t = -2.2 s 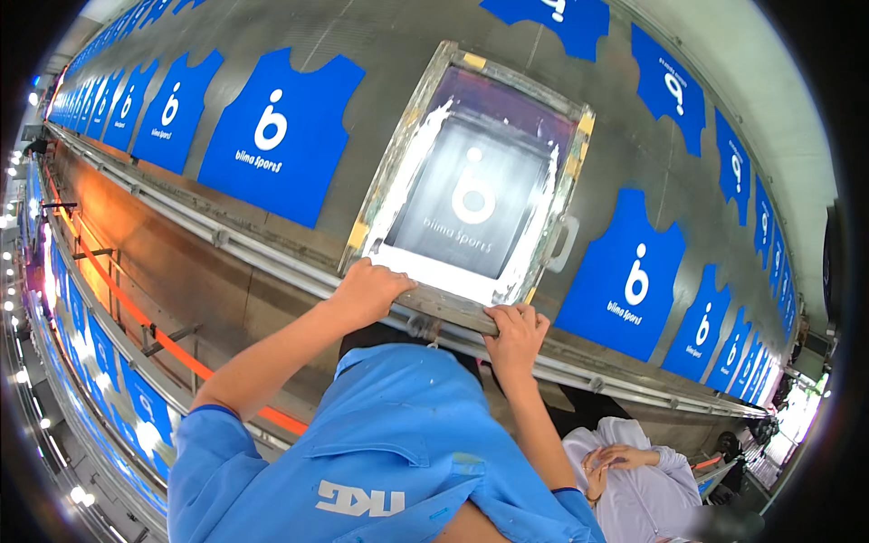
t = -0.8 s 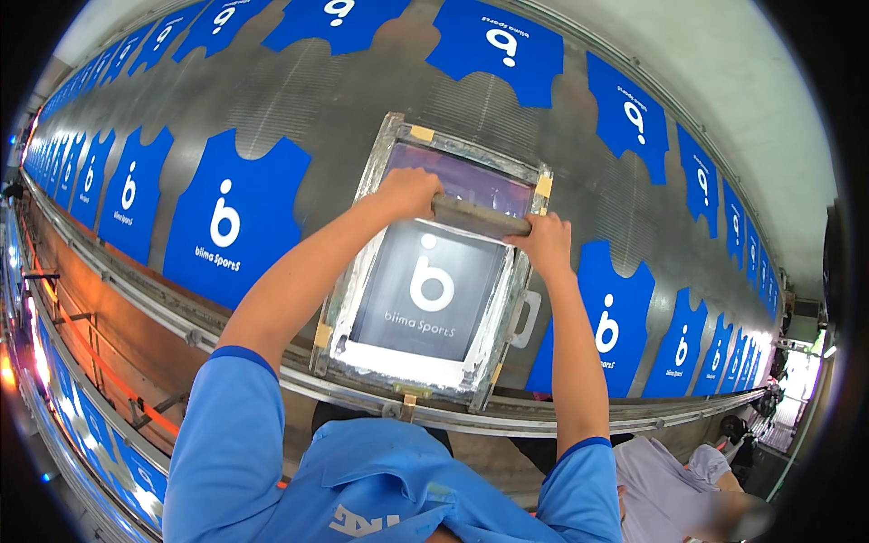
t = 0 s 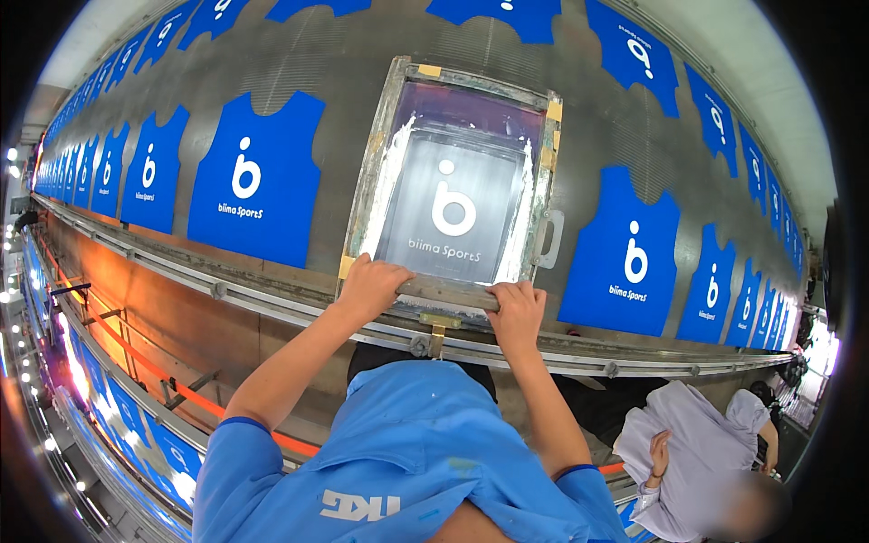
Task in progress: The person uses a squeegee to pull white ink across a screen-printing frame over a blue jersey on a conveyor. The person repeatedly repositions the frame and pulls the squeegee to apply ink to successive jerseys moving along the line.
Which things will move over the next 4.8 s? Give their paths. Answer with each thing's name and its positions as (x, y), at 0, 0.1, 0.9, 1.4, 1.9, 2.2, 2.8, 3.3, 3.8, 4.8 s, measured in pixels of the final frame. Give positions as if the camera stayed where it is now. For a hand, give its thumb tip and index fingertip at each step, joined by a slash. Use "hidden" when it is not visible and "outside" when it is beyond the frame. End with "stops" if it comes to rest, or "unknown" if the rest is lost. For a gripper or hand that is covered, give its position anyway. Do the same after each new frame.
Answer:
wooden squeegee: (444, 293) (454, 267) (456, 255) (489, 148) (447, 296) (457, 261) (487, 140) (445, 309) (272, 258) (282, 101)
metal screen-printing frame: (454, 194) (454, 194) (454, 194) (454, 194) (454, 194) (454, 194) (454, 194) (457, 205) (289, 171) (265, 170)
left hand: (396, 286)/(410, 276) (402, 262)/(415, 254) (402, 255)/(414, 244) (441, 147)/(446, 134) (412, 293)/(410, 277) (438, 277)/(419, 249) (453, 147)/(462, 127) (398, 315)/(435, 295) (246, 264)/(242, 250) (250, 115)/(260, 96)
right hand: (490, 308)/(493, 290) (497, 284)/(501, 270) (499, 270)/(503, 255) (521, 169)/(535, 159) (482, 308)/(492, 291) (478, 280)/(501, 262) (549, 221)/(550, 215) (574, 194)/(575, 187) (385, 164)/(389, 161) (306, 109)/(321, 90)

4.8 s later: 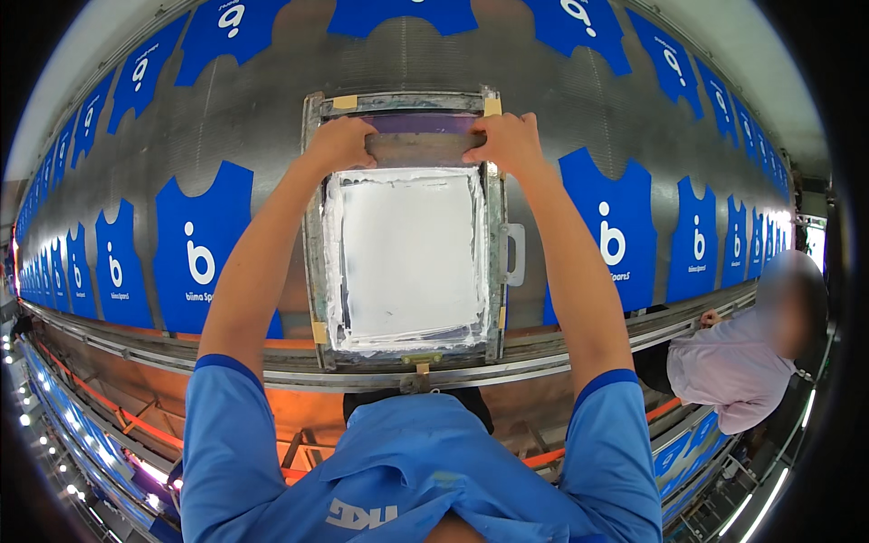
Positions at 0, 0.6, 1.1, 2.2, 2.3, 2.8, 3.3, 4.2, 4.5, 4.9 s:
wooden squeegee: (422, 147) (416, 318) (413, 263) (418, 288) (420, 284) (421, 220) (424, 206) (425, 150) (411, 219) (412, 334)
left hand: (373, 165)/(373, 138) (366, 325)/(372, 310) (357, 273)/(359, 265) (366, 303)/(371, 289) (368, 296)/(373, 283) (368, 242)/(367, 223) (370, 229)/(369, 215) (374, 163)/(372, 141) (363, 230)/(359, 219) (368, 336)/(361, 324)
right hand: (468, 158)/(476, 134) (463, 320)/(465, 305) (466, 266)/(471, 252) (472, 295)/(474, 284) (469, 291)/(471, 280) (467, 232)/(481, 219) (467, 225)/(480, 211) (463, 163)/(483, 150) (459, 229)/(469, 218) (455, 329)/(463, 318)

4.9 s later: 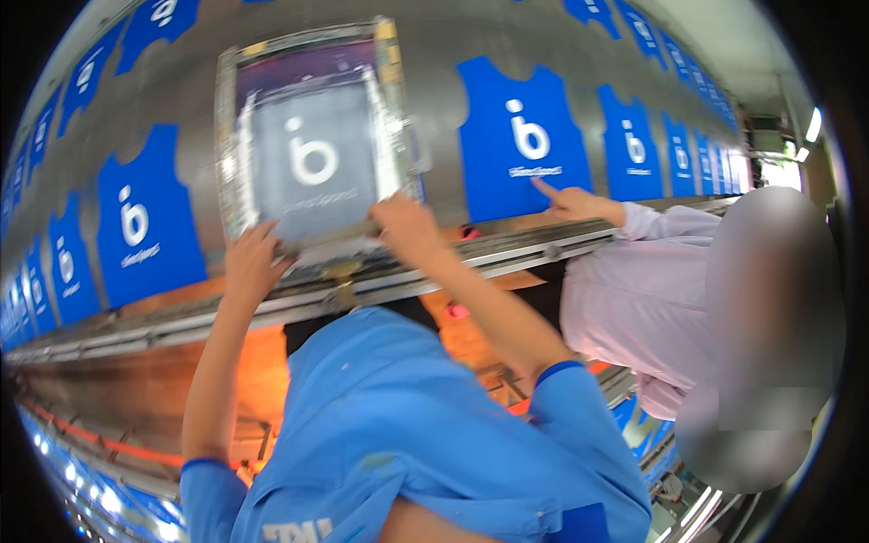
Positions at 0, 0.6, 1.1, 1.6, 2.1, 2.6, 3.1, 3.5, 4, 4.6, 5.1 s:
wooden squeegee: (330, 246) (338, 249) (286, 278) (274, 279) (300, 270) (329, 213) (319, 169) (323, 79) (349, 199) (208, 277) (167, 301)
metal screen-printing frame: (315, 149) (315, 149) (315, 149) (315, 149) (315, 149) (315, 149) (315, 149) (315, 149) (333, 138) (190, 177) (151, 200)
left hand: (287, 257)/(278, 243) (286, 286)/(292, 256) (265, 280)/(268, 257) (260, 282)/(260, 258) (264, 289)/(269, 256) (318, 232)/(286, 226) (297, 189)/(277, 176) (299, 90)/(286, 79) (307, 225)/(317, 198) (184, 300)/(172, 287) (147, 319)/(140, 302)
right hand: (373, 235)/(379, 221) (393, 243)/(404, 219) (465, 252)/(472, 248) (464, 255)/(472, 246) (464, 249)/(471, 246) (350, 222)/(362, 190) (358, 149)/(370, 139) (417, 132)/(417, 126) (434, 107)/(432, 102) (275, 131)/(277, 130) (201, 171)/(204, 166)

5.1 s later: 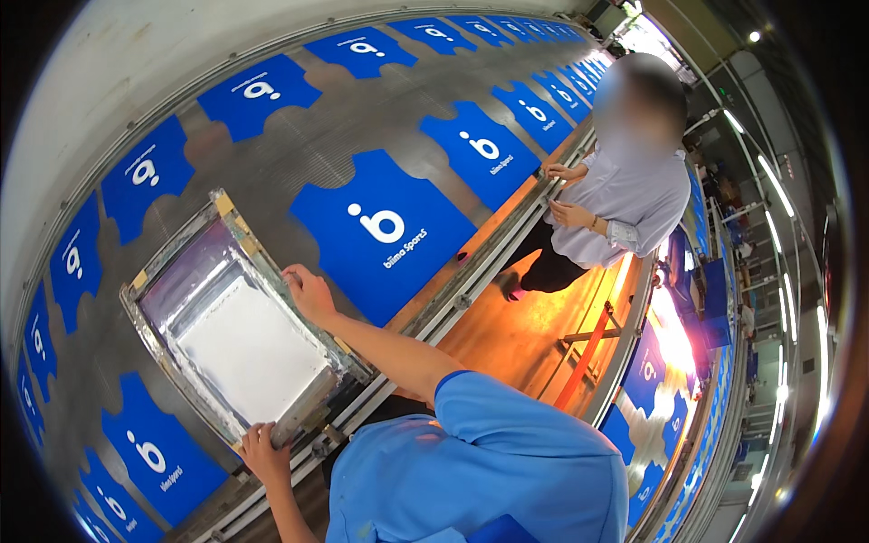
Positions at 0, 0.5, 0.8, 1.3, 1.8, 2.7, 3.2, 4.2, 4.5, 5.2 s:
wooden squeegee: (299, 411) (269, 405) (234, 352) (211, 284) (286, 393) (210, 283) (295, 411) (213, 293) (217, 315) (210, 298)
metal screen-printing frame: (238, 333) (236, 352) (245, 343) (233, 345) stops
left hand: (285, 443)/(272, 427) (254, 442)/(246, 425) (218, 387)/(213, 377) (194, 316)/(185, 303) (263, 420)/(259, 409) (195, 321)/(186, 313) (273, 439)/(266, 425) (198, 327)/(188, 318) (203, 349)/(193, 347) (194, 333)/(184, 325)
right hand: (288, 277)/(287, 274) (288, 270)/(286, 268) (296, 270)/(295, 268) (242, 271)/(239, 250) (319, 368)/(306, 358) (240, 273)/(241, 255) (335, 386)/(317, 377) (243, 279)/(243, 260) (251, 301)/(250, 284) (240, 284)/(240, 262)

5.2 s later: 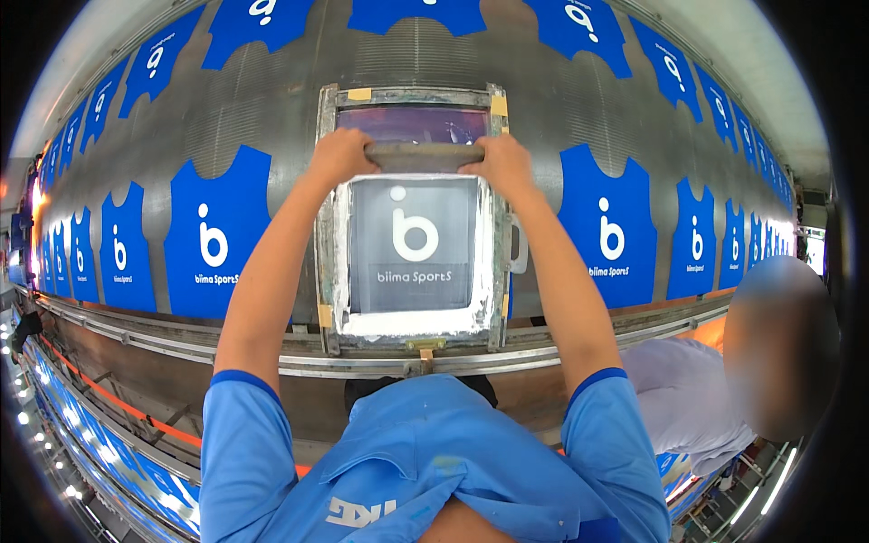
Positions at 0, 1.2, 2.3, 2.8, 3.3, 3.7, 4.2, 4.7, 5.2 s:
wooden squeegee: (422, 157) (432, 278) (429, 326) (349, 333) (331, 330) (313, 318) (300, 167) (316, 180) (301, 351)
metal screen-printing frame: (414, 225) (414, 225) (428, 228) (328, 223) (300, 217) (301, 231) (289, 228) stops
left hand: (374, 173)/(368, 157) (409, 292)/(386, 267) (380, 342)/(411, 319) (319, 340)/(306, 327) (292, 343)/(287, 323) (263, 329)/(271, 317) (260, 191)/(256, 174) (276, 198)/(274, 179) (261, 352)/(267, 340)
right hand: (466, 173)/(480, 153) (452, 287)/(474, 266) (514, 197)/(516, 189) (461, 188)/(458, 183) (434, 208)/(433, 201) (417, 202)/(416, 195) (359, 175)/(381, 160) (354, 191)/(371, 176) (355, 359)/(346, 348)

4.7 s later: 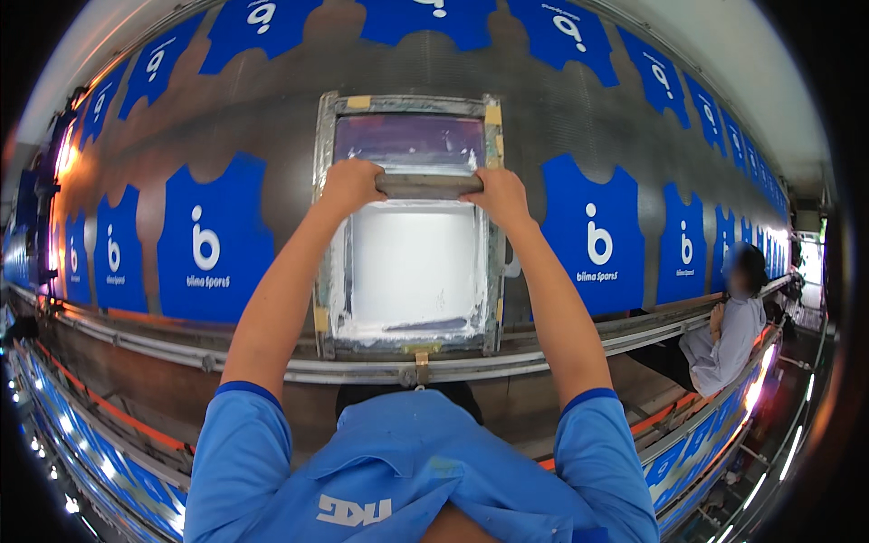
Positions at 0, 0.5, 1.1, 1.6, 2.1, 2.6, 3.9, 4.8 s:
wooden squeegee: (426, 186) (412, 348) (430, 152) (419, 327) (422, 293) (430, 167) (432, 149) (438, 294)
left hand: (382, 200)/(379, 182) (365, 353)/(376, 340) (387, 164)/(381, 150) (369, 330)/(379, 317) (370, 299)/(377, 287) (382, 183)/(379, 169) (386, 162)/(383, 149) (415, 308)/(387, 284)
right hand: (465, 199)/(479, 187) (462, 350)/(460, 339) (468, 168)/(481, 150) (469, 329)/(467, 315) (467, 297)/(468, 284) (471, 183)/(487, 171) (468, 166)/(484, 153) (465, 301)/(474, 282)

